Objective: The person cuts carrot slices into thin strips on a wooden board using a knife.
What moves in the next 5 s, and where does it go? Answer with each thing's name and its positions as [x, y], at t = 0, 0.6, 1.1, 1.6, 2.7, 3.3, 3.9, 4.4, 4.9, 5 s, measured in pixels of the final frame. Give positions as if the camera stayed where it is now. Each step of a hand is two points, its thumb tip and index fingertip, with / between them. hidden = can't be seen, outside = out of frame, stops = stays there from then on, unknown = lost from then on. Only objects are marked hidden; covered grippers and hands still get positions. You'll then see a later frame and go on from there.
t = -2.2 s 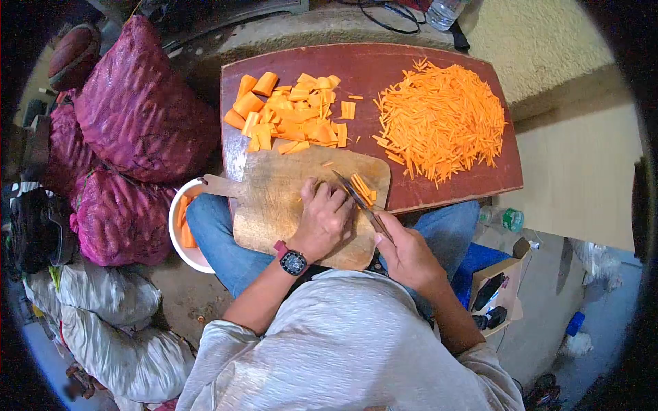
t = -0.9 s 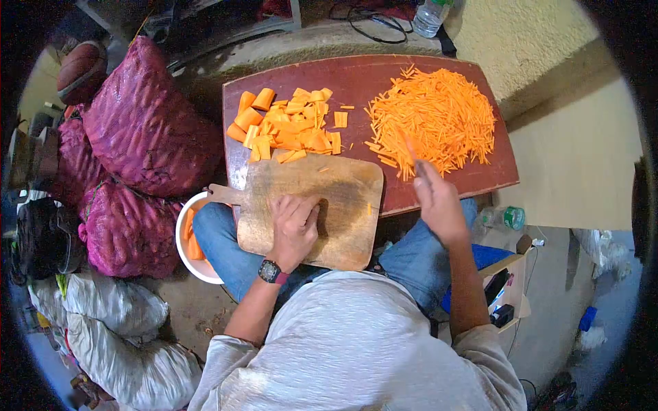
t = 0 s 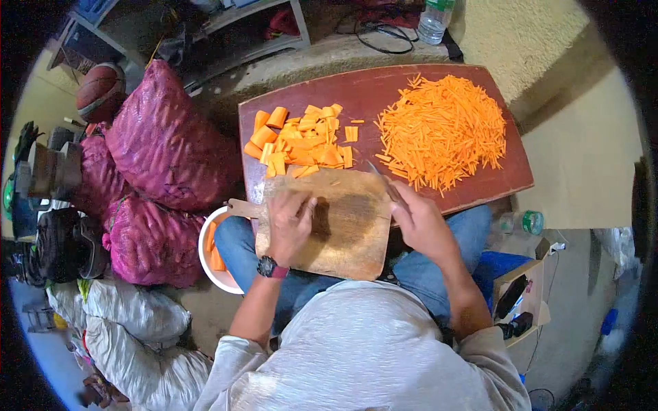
patterned cleaver with wooden handle: [387, 185] [359, 218] [358, 218] [359, 216] [358, 215] [357, 219] [364, 222] stops
small bunch of carrot strips: [384, 185] [363, 204] [361, 203] [361, 203] [359, 203] [359, 202] hidden hidden hidden hidden
left hand: [314, 203]/[309, 198] [339, 170]/[337, 161] [310, 158]/[307, 150] [303, 165]/[306, 158] [309, 177]/[315, 166] [326, 193]/[328, 187] [326, 192]/[323, 186] [326, 190]/[323, 184] [322, 190]/[324, 181] [320, 190]/[323, 181]
right hand: [391, 208]/[387, 185] [371, 247]/[369, 220] [370, 249]/[367, 222] [370, 249]/[367, 221] [369, 248]/[367, 222] [370, 249]/[367, 228] [403, 164]/[398, 159] [390, 202]/[390, 197] [382, 255]/[375, 227] [384, 254]/[374, 227]

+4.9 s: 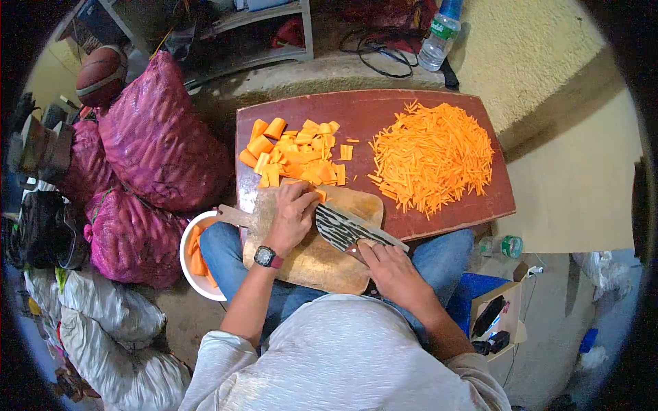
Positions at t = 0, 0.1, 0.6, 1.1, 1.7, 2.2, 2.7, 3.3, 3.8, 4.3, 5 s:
patterned cleaver with wooden handle: [353, 236] [352, 236] [365, 230] [366, 225] [361, 245] [365, 249] [361, 248] [366, 251] [367, 249] [366, 249] [360, 250]
flat carrot slice: [320, 195] [319, 195] [323, 194] [337, 216] [343, 235] hidden hidden hidden hidden hidden [343, 240]
left hand: [315, 205]/[317, 196] [313, 205]/[317, 196] [316, 203]/[320, 192] [347, 244]/[343, 227] [343, 244]/[342, 230] [336, 251]/[341, 240] [335, 250]/[342, 235] [336, 249]/[343, 235] [336, 248]/[340, 238] [335, 248]/[342, 236] [332, 253]/[341, 237]
right hand: [368, 271]/[363, 244] [370, 270]/[363, 244] [381, 254]/[381, 234] [382, 249]/[378, 231] [372, 271]/[370, 246] [374, 277]/[373, 251] [368, 276]/[368, 253] [370, 274]/[369, 252] [374, 273]/[369, 253] [374, 274]/[370, 253] [368, 275]/[370, 258]

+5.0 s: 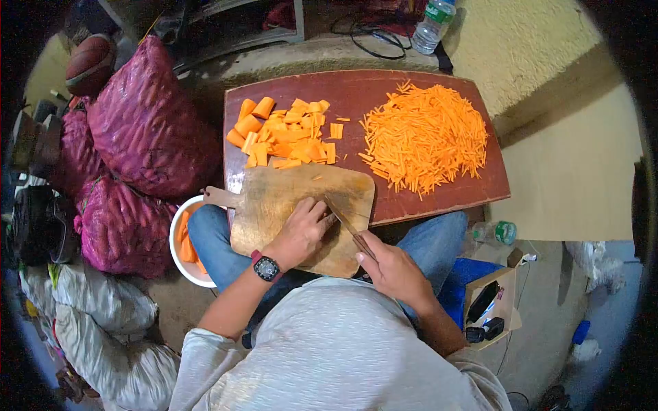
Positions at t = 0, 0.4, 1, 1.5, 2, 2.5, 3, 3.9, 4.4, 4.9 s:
patterned cleaver with wooden handle: [351, 230] [348, 225] [338, 217] [341, 221] [336, 216] [331, 214] [332, 220] [332, 222] [337, 215] [331, 225]
right hand: [359, 255]/[361, 238] [355, 253]/[355, 235] [351, 245]/[352, 229] [350, 252]/[350, 232] [347, 246]/[348, 229] [343, 245]/[343, 225] [342, 252]/[342, 234] [342, 252]/[341, 236] [345, 246]/[345, 231] [344, 254]/[345, 239]

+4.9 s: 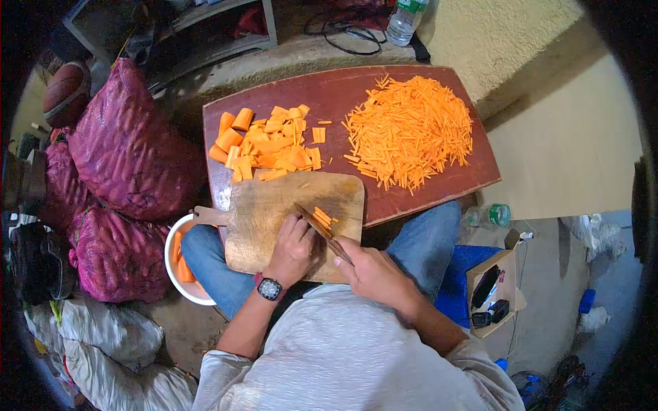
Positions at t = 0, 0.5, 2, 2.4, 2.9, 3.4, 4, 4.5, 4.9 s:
patterned cleaver with wooden handle: [324, 232] [333, 241] [355, 206] [356, 206] [358, 217] [355, 214] [356, 214] [349, 218] [354, 212]
rectangular carrot slice: [319, 135] [319, 135] [323, 135] hidden hidden hidden [317, 228] [322, 222] [332, 208]
left hand: [315, 247]/[317, 227] [285, 227]/[287, 222] [319, 145]/[328, 127] [312, 145]/[323, 127] [354, 168]/[354, 153] [332, 188]/[344, 171] [315, 233]/[318, 218] [312, 235]/[320, 215] [330, 224]/[332, 211]
right hand: [341, 260]/[340, 245] [350, 266]/[344, 253] [363, 236]/[362, 214] [363, 236]/[361, 216] [362, 233]/[359, 218] [358, 235]/[356, 219] [361, 242]/[359, 217] [357, 250]/[356, 226] [361, 239]/[359, 218]

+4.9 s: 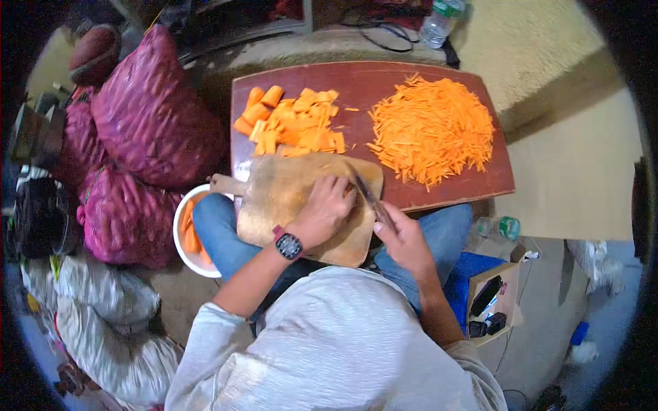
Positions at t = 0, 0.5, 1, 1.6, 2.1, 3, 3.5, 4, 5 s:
patterned cleaver with wooden handle: [371, 197] [367, 202] [366, 201] [368, 200] [362, 209] [379, 195] [370, 201] [360, 194] [357, 198]
rectangular carrot slice: [351, 190] hidden hidden hidden [317, 203] [346, 184] stops
left hand: [346, 206]/[350, 194] [343, 207]/[347, 195] [343, 210]/[347, 197] [340, 211]/[347, 196] [309, 206]/[315, 193] [343, 187]/[344, 176] [341, 202]/[349, 183] [334, 205]/[348, 182] [332, 202]/[342, 181]

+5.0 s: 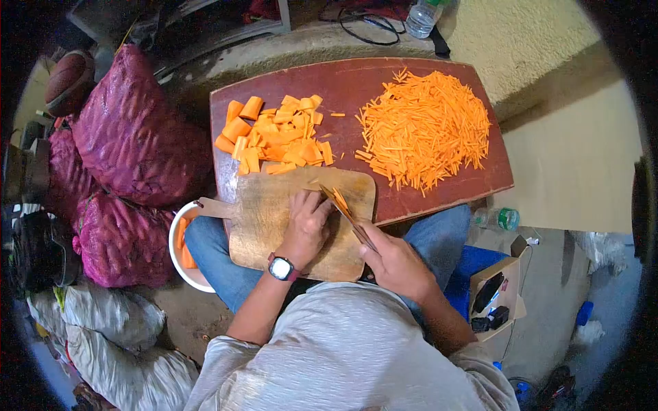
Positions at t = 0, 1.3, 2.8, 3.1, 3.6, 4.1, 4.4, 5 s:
patterned cleaver with wooden handle: [349, 217] [344, 216] [404, 209] [364, 213] [365, 213] [369, 224] [358, 231] [345, 220]
left hand: [324, 219]/[332, 197] [323, 226]/[327, 204] [286, 179]/[284, 169] [309, 163]/[307, 146] [307, 158]/[313, 140] [335, 218]/[336, 205] [327, 232]/[337, 212] [325, 230]/[335, 211]
right hand: [360, 246]/[356, 224] [356, 252]/[354, 227] [400, 210]/[398, 193] [373, 241]/[372, 224] [372, 243]/[370, 225] [380, 252]/[376, 232] [369, 263]/[368, 235] [357, 256]/[356, 227]

